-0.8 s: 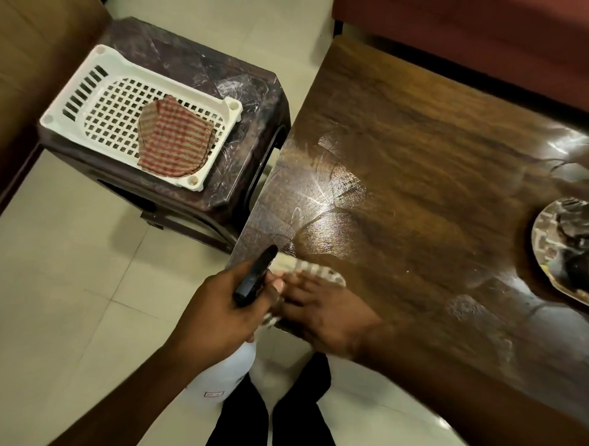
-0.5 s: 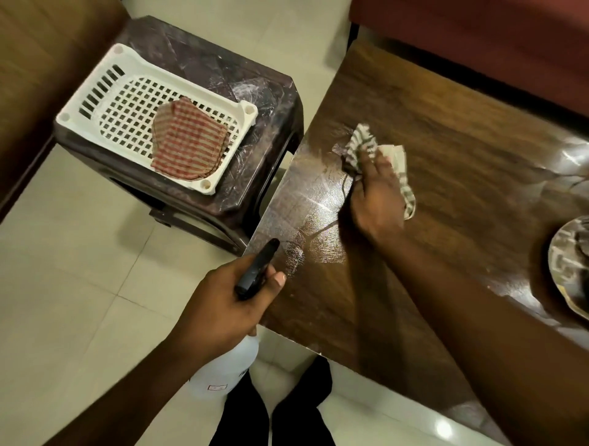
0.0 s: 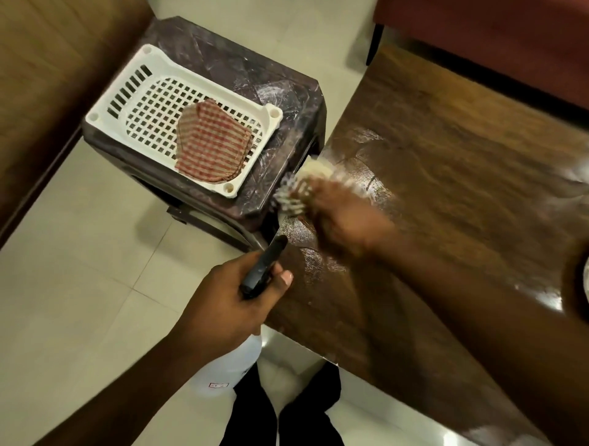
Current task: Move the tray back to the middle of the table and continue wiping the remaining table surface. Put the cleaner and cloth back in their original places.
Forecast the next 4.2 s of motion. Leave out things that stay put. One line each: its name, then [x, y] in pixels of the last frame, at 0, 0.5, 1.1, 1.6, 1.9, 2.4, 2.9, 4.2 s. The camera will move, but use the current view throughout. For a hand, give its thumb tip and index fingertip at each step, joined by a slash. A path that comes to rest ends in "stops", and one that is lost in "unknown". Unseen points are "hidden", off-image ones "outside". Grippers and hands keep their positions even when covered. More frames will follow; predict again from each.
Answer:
white spray bottle with black nozzle: [235, 346] [223, 353] [264, 399] outside hidden hidden hidden [97, 32]
cream cloth with dark checks: [308, 189] [300, 294] [465, 369] [433, 428] hidden hidden hidden [221, 131]
left hand: [287, 274]/[278, 279] [273, 275]/[268, 278] [329, 332]/[318, 333] outside/[399, 423] unknown
right hand: [316, 207]/[296, 186] [285, 337]/[254, 308] [429, 383]/[452, 346] [447, 428]/[465, 392] unknown

